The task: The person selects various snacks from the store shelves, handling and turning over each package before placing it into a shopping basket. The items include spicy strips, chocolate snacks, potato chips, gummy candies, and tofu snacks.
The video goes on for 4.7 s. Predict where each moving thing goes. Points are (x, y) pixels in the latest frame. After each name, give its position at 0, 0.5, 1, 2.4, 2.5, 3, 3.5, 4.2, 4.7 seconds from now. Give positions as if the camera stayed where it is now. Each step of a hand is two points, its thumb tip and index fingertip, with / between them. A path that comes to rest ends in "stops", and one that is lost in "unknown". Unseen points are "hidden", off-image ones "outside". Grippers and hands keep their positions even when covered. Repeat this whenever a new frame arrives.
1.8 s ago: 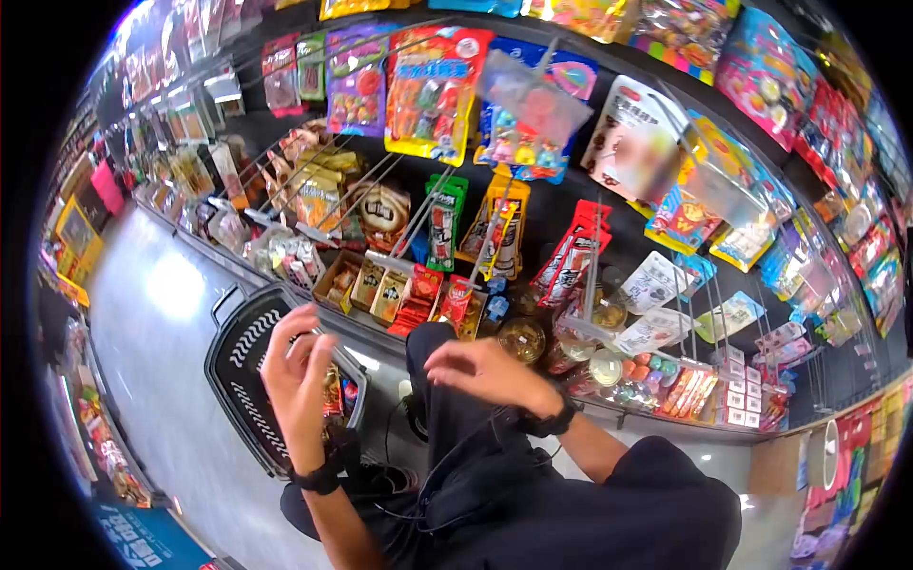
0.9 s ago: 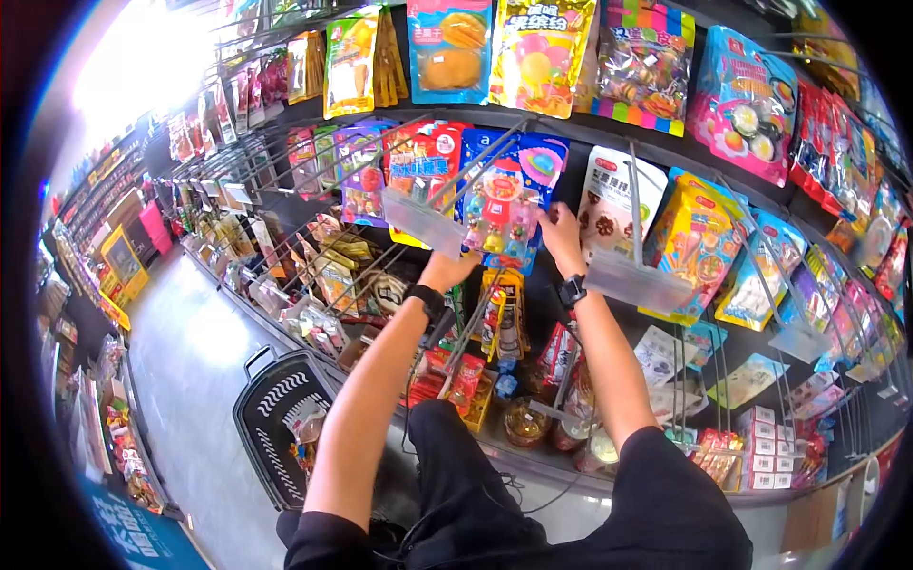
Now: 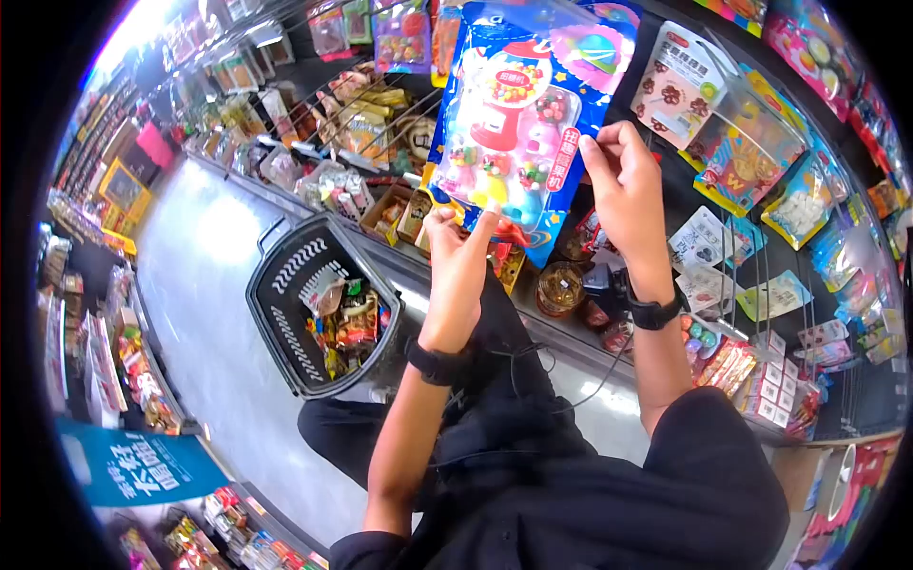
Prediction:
blue gumball-machine candy bag: (521, 121) (444, 205) (518, 315) (346, 304) stops
long red spicy strip pack: (613, 200) (613, 200) (613, 200) (613, 200) (613, 200) (613, 200) (613, 200) (635, 212) (602, 316)
left hand: (489, 207)/(462, 203) (405, 324)/(386, 303) (422, 400)/(414, 395) (326, 349)/(327, 338) (371, 350)/(370, 336) (464, 346)/(461, 327) (562, 264)/(561, 241) (612, 220)/(607, 200) (594, 327)/(590, 309)
right hand: (585, 141)/(595, 148) (508, 235)/(504, 235) (485, 251)/(439, 254) (429, 302)/(430, 295) (466, 304)/(466, 298) (534, 305)/(534, 298) (654, 214)/(668, 207) (644, 213)/(646, 216) (623, 283)/(624, 288)

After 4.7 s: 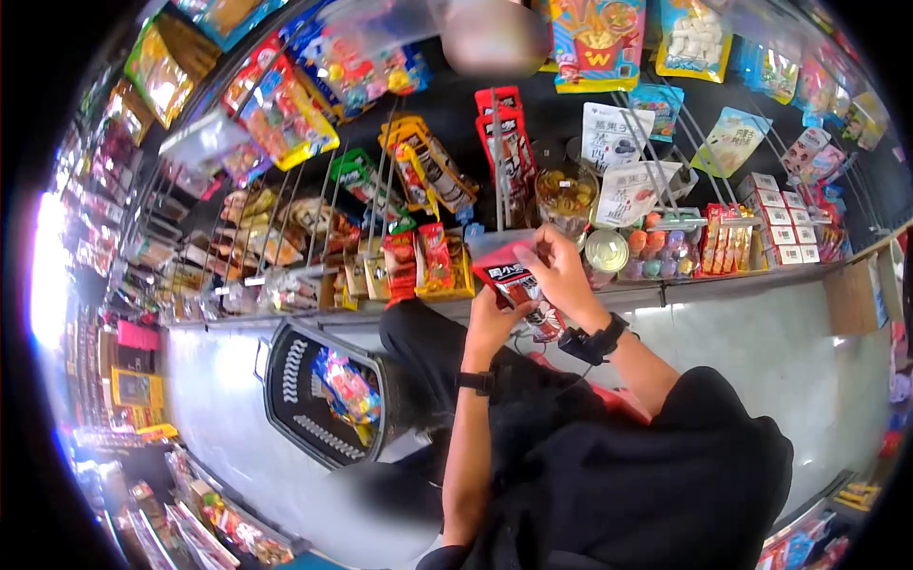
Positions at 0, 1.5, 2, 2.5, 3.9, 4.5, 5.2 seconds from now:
long red spicy strip pack: (522, 292) (356, 456) (360, 418) (342, 424) stops
small red snack packet: hidden hidden hidden hidden (320, 344) (320, 403) (354, 415)
left hand: (530, 300)/(518, 284) (333, 475)/(319, 438) (348, 448)/(346, 438) (366, 388)/(352, 372) (319, 378)/(309, 372) (304, 420)/(300, 416) (373, 330)/(368, 324)
right hand: (517, 250)/(526, 252) (393, 442)/(373, 432) (358, 437)/(362, 421) (391, 300)/(391, 294) (295, 348)/(296, 346) (319, 400)/(309, 407) (387, 275)/(388, 267)

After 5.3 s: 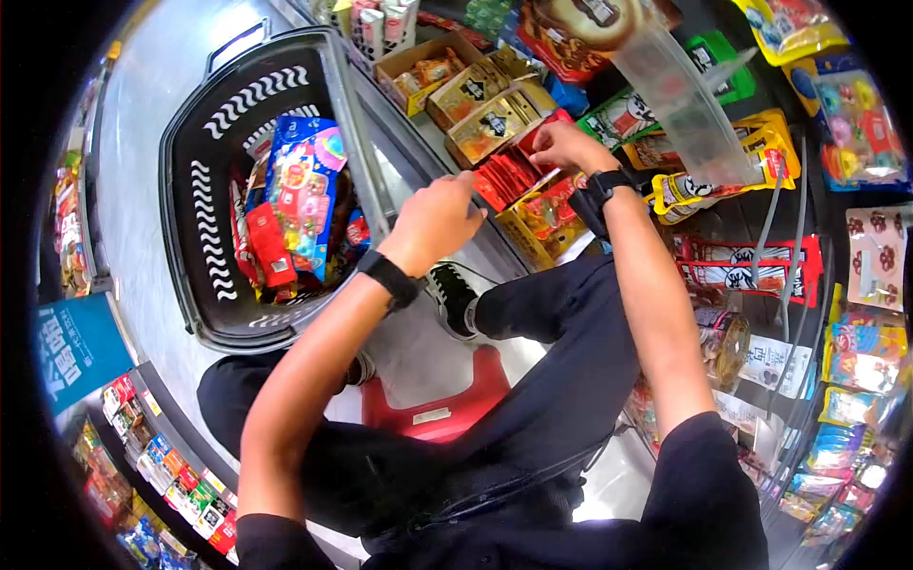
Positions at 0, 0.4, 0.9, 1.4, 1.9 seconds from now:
orange-red spicy tofu packet: hidden (489, 182) (432, 172) (265, 200) (245, 213)
left hand: (478, 210)/(473, 185) (480, 191)/(486, 179) (373, 191)/(346, 127) (256, 222)/(263, 197) (212, 220)/(208, 201)
right hand: (529, 161)/(534, 149) (499, 206)/(500, 184) (435, 126)/(444, 129) (278, 187)/(268, 165) (261, 196)/(251, 190)

